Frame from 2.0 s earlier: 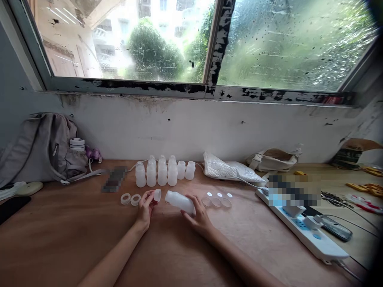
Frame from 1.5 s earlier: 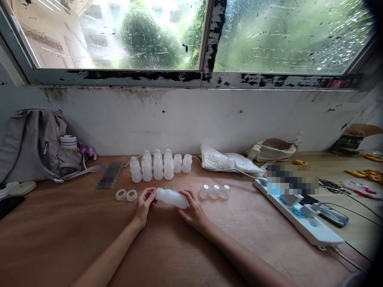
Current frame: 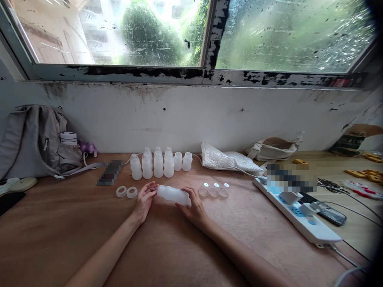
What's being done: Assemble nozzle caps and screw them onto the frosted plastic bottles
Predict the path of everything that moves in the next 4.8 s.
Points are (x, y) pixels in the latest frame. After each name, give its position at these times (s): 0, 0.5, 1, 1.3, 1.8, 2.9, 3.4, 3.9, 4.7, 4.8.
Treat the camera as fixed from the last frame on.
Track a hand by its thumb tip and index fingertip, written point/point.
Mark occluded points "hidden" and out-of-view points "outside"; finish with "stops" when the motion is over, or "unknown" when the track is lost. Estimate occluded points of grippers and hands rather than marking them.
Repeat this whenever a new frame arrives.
frosted plastic bottle: (176, 196) (176, 196) (175, 192) (172, 201) (172, 245) (172, 205) (166, 199) (164, 196) (166, 205) (168, 212)
screw ring with fitted nozzle: (160, 191) (160, 192) (161, 186) (156, 192) (159, 212) (169, 183) (167, 180) (177, 190) (183, 203) (188, 211)
clear dome cap: (203, 190) (203, 190) (203, 190) (203, 190) (203, 190) (203, 190) (204, 190) (190, 180) (195, 202) (200, 211)
left hand: (156, 189)/(155, 183) (155, 188)/(152, 182) (156, 186)/(154, 181) (162, 187)/(164, 186) (176, 228)/(173, 220) (177, 196)/(171, 183) (171, 188)/(165, 179) (172, 197)/(171, 186) (175, 213)/(174, 198) (178, 221)/(178, 205)
right hand: (180, 202)/(181, 190) (179, 203)/(181, 191) (179, 200)/(181, 190) (173, 211)/(175, 194) (172, 270)/(166, 263) (169, 208)/(163, 204) (202, 184)/(204, 184) (198, 175)/(192, 172) (196, 177)/(187, 192) (193, 181)/(184, 198)

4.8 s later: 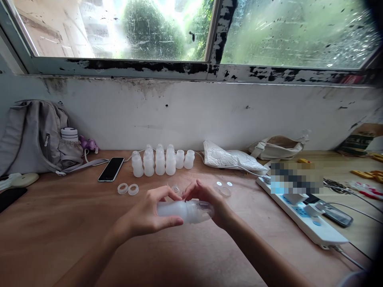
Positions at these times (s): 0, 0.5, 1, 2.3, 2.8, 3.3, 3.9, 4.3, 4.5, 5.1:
frosted plastic bottle: (172, 211) (175, 220) (175, 214) (178, 165) stops
screw ring with fitted nozzle: (192, 211) (196, 221) (194, 214) (179, 155) stops
clear dome cap: (204, 211) (208, 221) (204, 214) (179, 152) stops
white screw ring: (133, 190) (133, 190) (133, 190) (133, 190) (140, 186) (161, 190) (164, 186) (169, 184) (167, 185) (165, 189)
clear pointed nozzle: (175, 189) (175, 189) (175, 189) (175, 189) (175, 189) (172, 185) (168, 185) (169, 184) (167, 186) (165, 189)
left hand: (181, 220)/(181, 204) (187, 233)/(181, 213) (187, 223)/(181, 208) (136, 192)/(135, 184) (143, 188)/(142, 185) (163, 196)/(163, 187) (168, 194)/(168, 180) (169, 191)/(171, 178) (167, 190)/(169, 180) (165, 192)/(167, 188)
right hand: (197, 179)/(187, 197) (191, 194)/(188, 203) (193, 184)/(189, 193) (180, 160)/(183, 152) (178, 186)/(178, 182) (175, 190)/(173, 184) (171, 189)/(169, 179) (170, 187)/(171, 182) (169, 188)/(170, 184) (168, 193)/(167, 190)

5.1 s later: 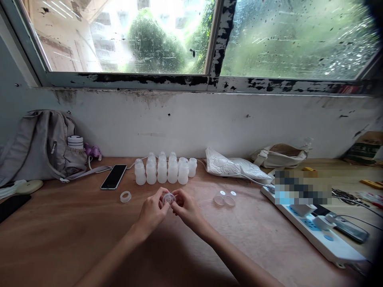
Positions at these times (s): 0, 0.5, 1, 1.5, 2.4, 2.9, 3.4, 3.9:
left hand: (168, 201)/(170, 197) (171, 197)/(172, 195) (169, 195)/(170, 200) (170, 194)/(171, 198) (170, 196)/(168, 202) (169, 196)/(167, 203) (170, 197)/(167, 205) (170, 200)/(171, 198)
right hand: (171, 202)/(170, 199) (173, 194)/(172, 196) (172, 193)/(172, 200) (172, 193)/(168, 196) (171, 194)/(169, 200) (170, 195)/(168, 199) (171, 197)/(172, 202) (175, 200)/(173, 198)

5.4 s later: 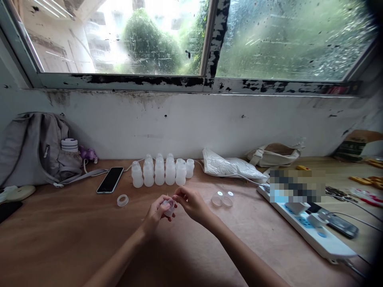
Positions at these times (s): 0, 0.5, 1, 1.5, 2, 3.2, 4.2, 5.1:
frosted plastic bottle: hidden hidden (179, 163) (186, 148) (180, 196) (174, 205) (174, 217) (162, 221)
white screw ring: (168, 207) (161, 207) (157, 205) (158, 204) (163, 198) (166, 198) (174, 195) (174, 199)
clear pointed nozzle: (169, 205) (161, 203) (158, 199) (157, 198) (159, 193) (163, 194) (173, 188) (178, 192)
left hand: (170, 203)/(174, 204) (163, 201)/(164, 203) (157, 199)/(158, 199) (158, 199)/(158, 198) (159, 196)/(161, 195) (164, 198)/(165, 194) (177, 213)/(173, 197) (161, 204)/(175, 219)
right hand: (175, 196)/(176, 201) (179, 176)/(179, 179) (188, 163)/(182, 161) (195, 146)/(193, 146) (182, 184)/(184, 176) (166, 211)/(170, 194) (175, 196)/(172, 190) (179, 203)/(171, 194)

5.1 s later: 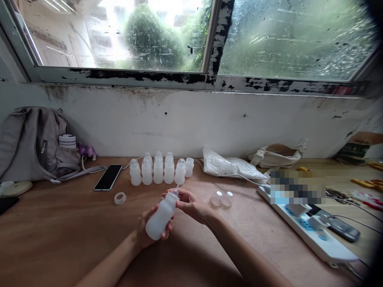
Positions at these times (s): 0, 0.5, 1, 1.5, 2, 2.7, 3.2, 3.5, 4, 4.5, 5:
frosted plastic bottle: (159, 220) (157, 220) (158, 203) (169, 217) (174, 214) (171, 209) (162, 198) (162, 199) (165, 208) (168, 217) (165, 207)
white screw ring: (172, 198) (171, 198) (161, 185) (176, 196) (179, 198) (180, 202) (173, 192) (174, 191) (180, 202) (185, 210) (174, 199)
clear pointed nozzle: (175, 191) (175, 192) (163, 179) (178, 190) (181, 194) (185, 198) (179, 188) (180, 188) (186, 199) (192, 209) hidden
clear dome cap: (216, 199) (216, 199) (216, 199) (216, 199) (216, 199) (201, 191) (188, 185) (183, 187) (187, 200) (193, 209) (180, 197)
left hand: (159, 203)/(172, 219) (158, 202)/(171, 219) (163, 198)/(165, 197) (179, 214)/(178, 210) (182, 221)/(176, 204) (178, 218)/(172, 200) (169, 205)/(164, 187) (169, 207)/(166, 186) (173, 219)/(172, 193) (177, 227)/(176, 200) (170, 214)/(167, 196)
right hand: (177, 203)/(168, 193) (172, 203)/(169, 196) (179, 187)/(173, 187) (173, 195)/(171, 190) (172, 195)/(170, 192) (207, 187)/(210, 191) (192, 177)/(195, 190) (188, 180)/(189, 193) (188, 185)/(186, 198) (194, 191)/(191, 206) (177, 191)/(178, 196)

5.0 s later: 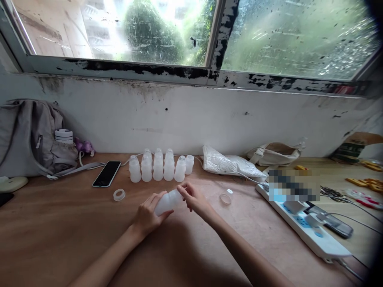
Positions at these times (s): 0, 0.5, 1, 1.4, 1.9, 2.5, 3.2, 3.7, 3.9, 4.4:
frosted plastic bottle: (165, 204) (196, 142) (180, 156) (178, 159) stops
white screw ring: (175, 197) (213, 145) hidden hidden hidden (180, 156) stops
clear dome cap: (180, 195) (222, 148) (183, 147) (180, 152) stops
white screw ring: (119, 195) (119, 195) (119, 195) (119, 195) (119, 195) (115, 195) (142, 187) (162, 193) stops
left hand: (170, 211)/(167, 193) (147, 187)/(148, 182) (148, 188)/(150, 184) (149, 188)/(152, 185) (151, 189)/(154, 187) (134, 188)/(139, 182) (140, 191)/(145, 184) (164, 200)/(163, 188) stops
right hand: (178, 189)/(179, 194) (218, 146)/(220, 141) (182, 148)/(183, 143) (179, 154)/(179, 149) (178, 153)/(180, 149) (168, 197)/(166, 192) (171, 196)/(170, 193) (171, 198)/(167, 193) (171, 198)/(166, 193) (167, 194)/(166, 190)

